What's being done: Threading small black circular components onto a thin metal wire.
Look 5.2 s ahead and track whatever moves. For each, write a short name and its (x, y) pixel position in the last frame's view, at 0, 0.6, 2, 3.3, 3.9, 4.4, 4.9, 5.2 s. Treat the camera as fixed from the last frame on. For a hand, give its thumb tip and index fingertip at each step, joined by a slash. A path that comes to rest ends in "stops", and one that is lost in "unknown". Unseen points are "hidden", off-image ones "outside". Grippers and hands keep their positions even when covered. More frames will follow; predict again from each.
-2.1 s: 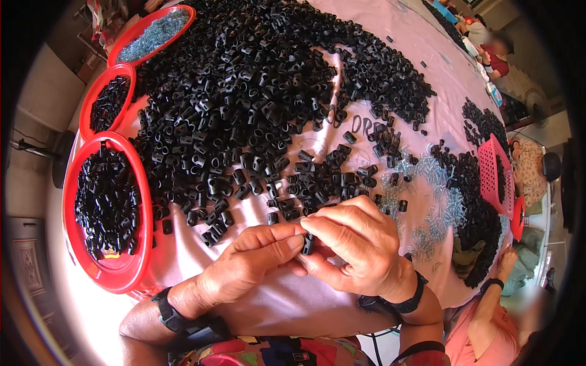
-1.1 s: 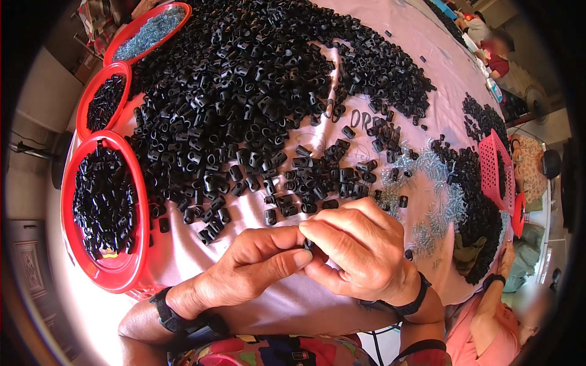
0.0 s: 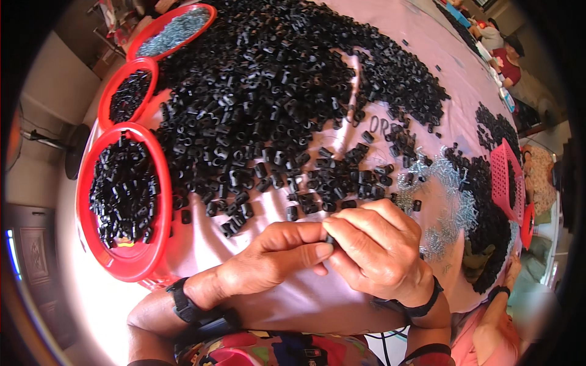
small metal spring: hidden hidden hidden (338, 226) (327, 221) (329, 228) (339, 224) (350, 211)
left hand: (327, 250)/(349, 245) (216, 187)/(260, 189) (301, 240)/(316, 219) (330, 239)/(327, 226) (327, 233)/(322, 229) (329, 236)/(329, 234) (315, 215)/(321, 215) (303, 230)/(313, 210)
right hand: (334, 243)/(335, 219) (356, 209)/(362, 193) (384, 205)/(388, 203) (348, 227)/(353, 223) (356, 240)/(371, 222) (339, 244)/(345, 225) (349, 231)/(356, 219) (357, 214)/(364, 208)

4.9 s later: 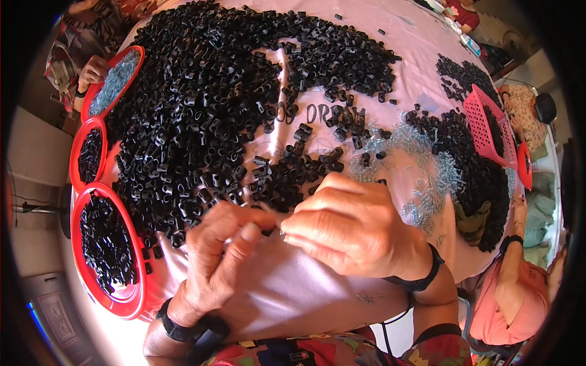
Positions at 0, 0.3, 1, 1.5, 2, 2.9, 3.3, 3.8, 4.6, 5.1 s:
small metal spring: (282, 232) (292, 216) (286, 229) (284, 227) (276, 232) hidden hidden hidden hidden hidden
black plastic cord lock barrel: hidden (268, 229) (277, 232) (269, 224) (270, 227) (260, 211) (252, 207) (269, 218) (276, 225) (274, 226)
left hand: (259, 228)/(270, 224) (262, 241)/(265, 220) (271, 240)/(279, 218) (261, 231)/(277, 211) (261, 229)/(273, 214) (245, 216)/(261, 203) (234, 208)/(249, 201) (253, 220)/(266, 208) (264, 229)/(277, 215) (268, 232)/(275, 217)
right hand: (298, 236)/(296, 224) (302, 217)/(304, 211) (299, 226)/(293, 220) (301, 227)/(285, 217) (292, 237)/(279, 228) (300, 223)/(285, 211) (306, 217)/(292, 206) (299, 231)/(296, 230) (294, 221)/(279, 207) (292, 224)/(278, 211)

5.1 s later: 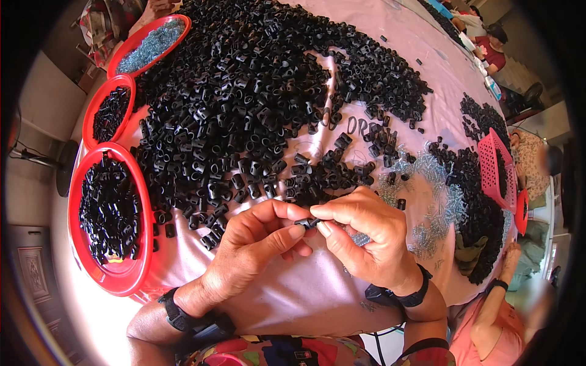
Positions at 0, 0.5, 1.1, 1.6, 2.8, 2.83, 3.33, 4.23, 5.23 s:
black plastic cord lock barrel: (303, 224) (305, 228) (306, 234) (307, 236) (311, 227) (311, 227) (315, 230) (320, 226) hidden
black plastic plunger: (315, 221) (315, 226) (313, 233) (313, 235) hidden hidden (317, 224) hidden hidden
left hand: (297, 229)/(304, 215) (300, 236)/(304, 219) (303, 242)/(304, 230) (302, 244)/(301, 230) (301, 228)/(311, 226) (301, 228)/(311, 226) (300, 228)/(316, 226) (314, 229)/(329, 241) (62, 258)/(80, 224)
right hand: (324, 225)/(316, 210) (323, 229)/(319, 216) (322, 237)/(322, 229) (321, 238)/(321, 230) (307, 247)/(307, 205) (307, 246)/(307, 205) (313, 236)/(315, 202) (320, 233)/(316, 206) (399, 240)/(410, 200)

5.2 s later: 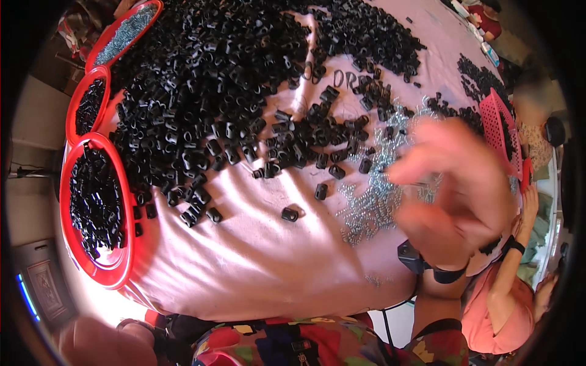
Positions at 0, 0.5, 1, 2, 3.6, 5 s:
black plastic cord lock barrel: (290, 214) (290, 214) (290, 214) (290, 214) (290, 214) (284, 163)
left hand: (50, 256)/(62, 219) (22, 207)/(47, 163) unknown
right hand: (396, 201)/(406, 147) (460, 204)/(471, 140) (488, 195)/(493, 152) (492, 241)/(502, 215) (454, 357)/(472, 325) (359, 183)/(360, 174)

